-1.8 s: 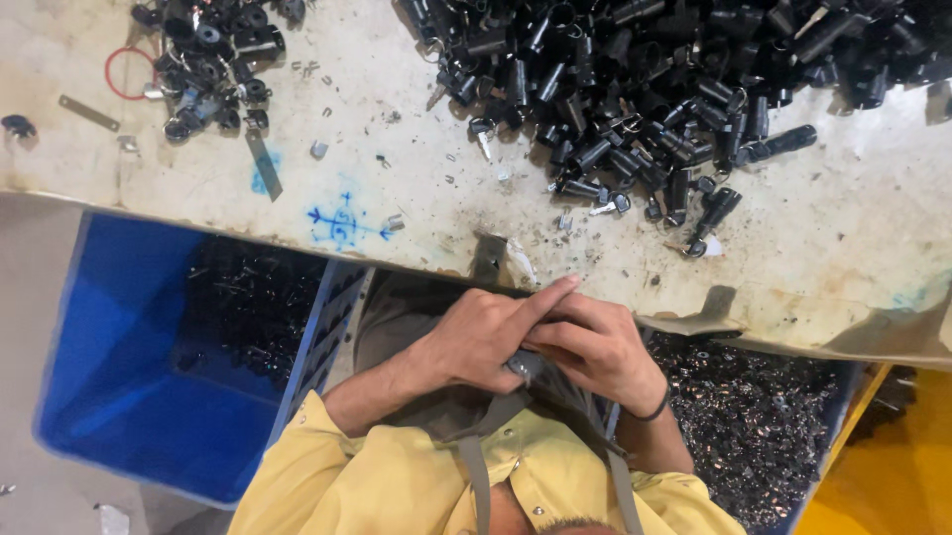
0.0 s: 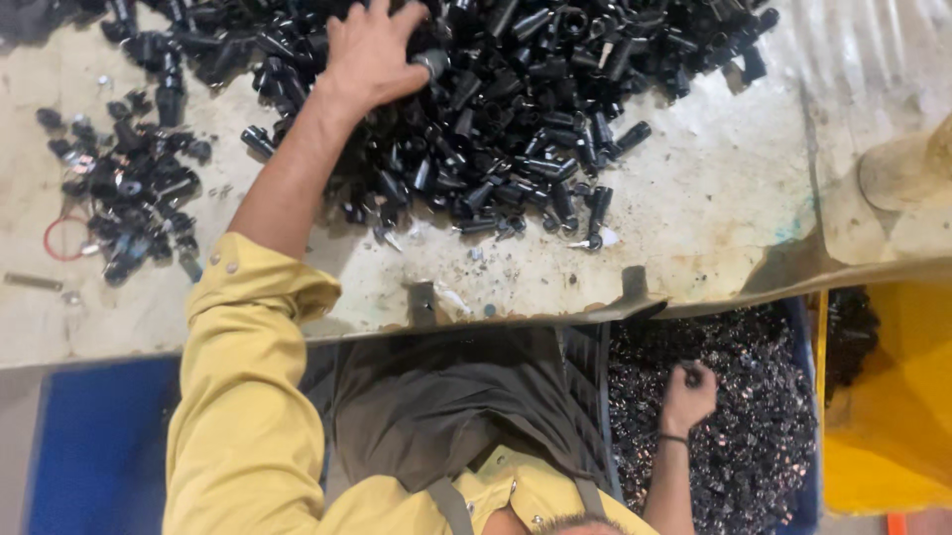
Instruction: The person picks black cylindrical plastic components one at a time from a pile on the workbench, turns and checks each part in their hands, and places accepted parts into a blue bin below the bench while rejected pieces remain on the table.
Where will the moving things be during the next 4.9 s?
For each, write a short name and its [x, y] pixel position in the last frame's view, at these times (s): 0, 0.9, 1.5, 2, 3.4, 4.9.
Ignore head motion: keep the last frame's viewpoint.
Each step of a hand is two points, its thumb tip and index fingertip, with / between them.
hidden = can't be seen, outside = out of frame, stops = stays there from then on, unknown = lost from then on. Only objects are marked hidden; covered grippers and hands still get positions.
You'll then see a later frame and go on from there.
handful of small black caps: [693, 377] [756, 414] [583, 360] [560, 370] [551, 358] hidden
left hand: [430, 63]/[432, 0] [502, 230]/[505, 219] [506, 208]/[526, 198] [486, 197]/[495, 179] [505, 367]/[495, 307] [492, 401]/[488, 305]
right hand: [682, 345]/[696, 343] [790, 398]/[782, 387] [603, 345]/[591, 328] [570, 346]/[558, 333] [513, 347]/[520, 341] [491, 372]/[491, 359]

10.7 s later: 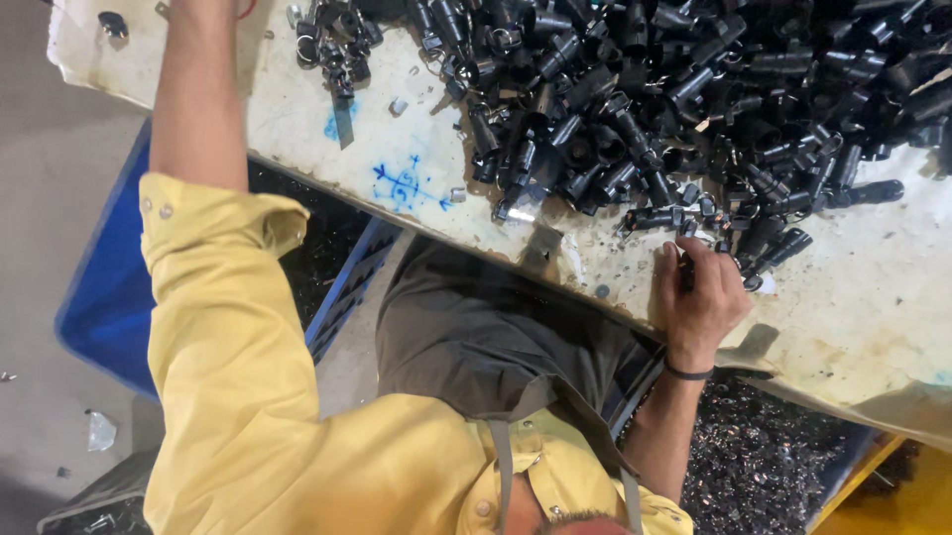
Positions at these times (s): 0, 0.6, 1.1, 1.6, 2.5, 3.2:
handful of small black caps: [686, 273] [681, 272] [678, 278] [666, 304] [646, 350] [614, 361]
right hand: [670, 245]/[683, 242] [664, 247]/[678, 242] [666, 253]/[678, 250] [654, 265]/[671, 263] [674, 337]/[660, 310] [635, 360]/[648, 337]

